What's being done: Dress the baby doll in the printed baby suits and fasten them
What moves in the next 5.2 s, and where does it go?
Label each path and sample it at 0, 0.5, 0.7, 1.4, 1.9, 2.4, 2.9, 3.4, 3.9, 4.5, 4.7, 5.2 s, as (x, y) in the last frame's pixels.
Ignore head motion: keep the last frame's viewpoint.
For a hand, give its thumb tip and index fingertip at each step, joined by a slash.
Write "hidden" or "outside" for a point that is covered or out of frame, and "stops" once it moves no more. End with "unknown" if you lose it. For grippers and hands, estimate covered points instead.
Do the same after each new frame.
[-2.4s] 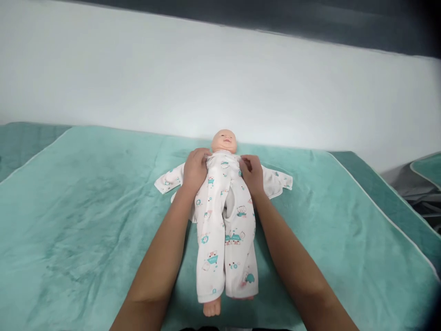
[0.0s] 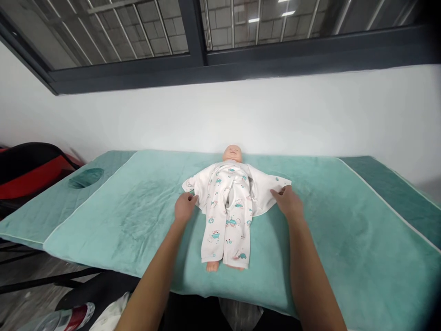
white printed baby jacket: (232, 172) (232, 177) (231, 182) (231, 182) (229, 182) (228, 184) (227, 182) stops
left hand: (197, 195)/(194, 200) (224, 193)/(220, 196) (236, 223)/(234, 223) (217, 212)/(220, 213) (225, 163)/(228, 165) (226, 162)/(227, 162) (223, 161)/(227, 160) (225, 160)/(229, 159) (226, 160)/(226, 162) stops
right hand: (272, 191)/(279, 193) (253, 186)/(247, 184) (258, 186)/(253, 189) (248, 192)/(247, 199) (246, 186)/(245, 190) (231, 163)/(234, 169) (232, 157)/(231, 161) (232, 161)/(231, 163) (230, 161)/(229, 163) (225, 166)/(224, 165) (224, 167)/(222, 166) (226, 166)/(229, 163)

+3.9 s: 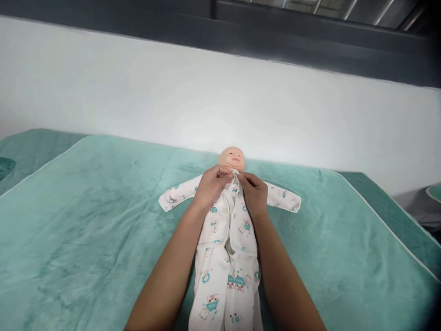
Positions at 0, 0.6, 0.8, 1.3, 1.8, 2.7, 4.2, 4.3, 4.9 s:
left hand: (235, 174)/(232, 175) (234, 173)/(230, 176) (231, 172)/(228, 174) (231, 174)/(230, 172) (229, 176)/(233, 172) (230, 174)/(233, 175) (229, 187)/(230, 191) (231, 191)/(230, 195) (238, 190)/(234, 194)
right hand: (240, 176)/(237, 176) (233, 182)/(230, 180) (231, 184)/(227, 180) (233, 181)/(235, 176) (234, 180)/(234, 175) (235, 179)/(236, 177) (231, 193)/(239, 196) (233, 200)/(240, 199) (244, 191)/(245, 197)

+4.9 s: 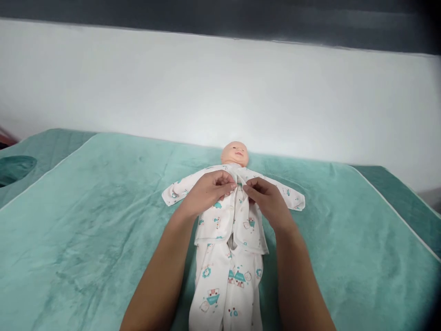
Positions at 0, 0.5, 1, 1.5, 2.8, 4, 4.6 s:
left hand: (236, 186)/(233, 190) (238, 183)/(235, 186) (239, 184)/(236, 188) (239, 185)/(234, 187) (232, 190)/(234, 186) (228, 206)/(230, 211) (231, 212)/(230, 214)
right hand: (243, 187)/(244, 193) (242, 186)/(240, 189) (243, 186)/(241, 191) (240, 189)/(239, 186) (237, 189)/(238, 185) (240, 209)/(240, 212) (233, 223)/(242, 221)

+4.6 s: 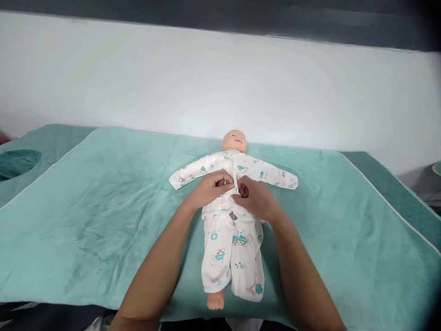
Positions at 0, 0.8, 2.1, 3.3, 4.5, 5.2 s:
left hand: (234, 186)/(232, 189) (225, 181)/(224, 183) (233, 186)/(231, 188) (234, 191)/(235, 189) (228, 187)/(230, 183) (211, 234)/(212, 236)
right hand: (235, 196)/(243, 194) (236, 190)/(240, 193) (235, 185)/(235, 194) (231, 193)/(238, 192) (236, 186)/(237, 185) (257, 233)/(257, 236)

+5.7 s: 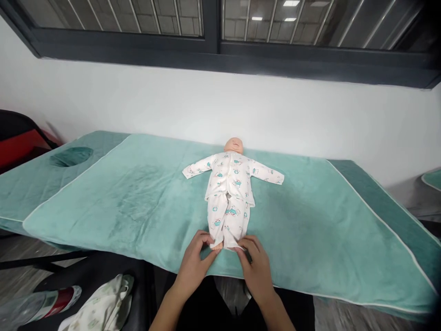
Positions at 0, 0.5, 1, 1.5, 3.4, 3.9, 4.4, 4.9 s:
crumpled cream baby garment: (101, 306) (101, 306) (101, 306) (101, 306) hidden hidden (104, 224) (277, 166)
left hand: (217, 247)/(216, 244) (212, 253)/(218, 250) (205, 259)/(212, 254) (193, 179)/(182, 172) unknown
right hand: (240, 248)/(236, 248) (224, 249)/(223, 241) (220, 265)/(216, 271) (267, 190)/(272, 188) (252, 190)/(249, 192) (253, 192)/(249, 194) (228, 205)/(230, 180) (277, 183)/(282, 158)

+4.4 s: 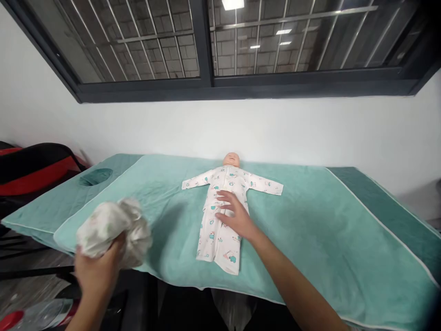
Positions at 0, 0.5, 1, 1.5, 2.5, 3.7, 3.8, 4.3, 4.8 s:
crumpled cream baby garment: (116, 234) (262, 177) (278, 212) (288, 214) stops
left hand: (137, 226)/(121, 213) (213, 206)/(217, 196) (215, 242)/(223, 234) (206, 195)/(211, 193) (223, 171)/(230, 167) (222, 178)/(230, 178) (223, 179)/(230, 178) (223, 178)/(229, 179) (221, 184)/(226, 187)
right hand: (217, 215)/(220, 192) (262, 193)/(264, 170) (275, 215)/(275, 198) (245, 201)/(244, 186) (232, 166)/(233, 170) (231, 180)/(230, 183) (231, 179)/(231, 182) (234, 177)/(234, 180) (226, 193)/(228, 193)

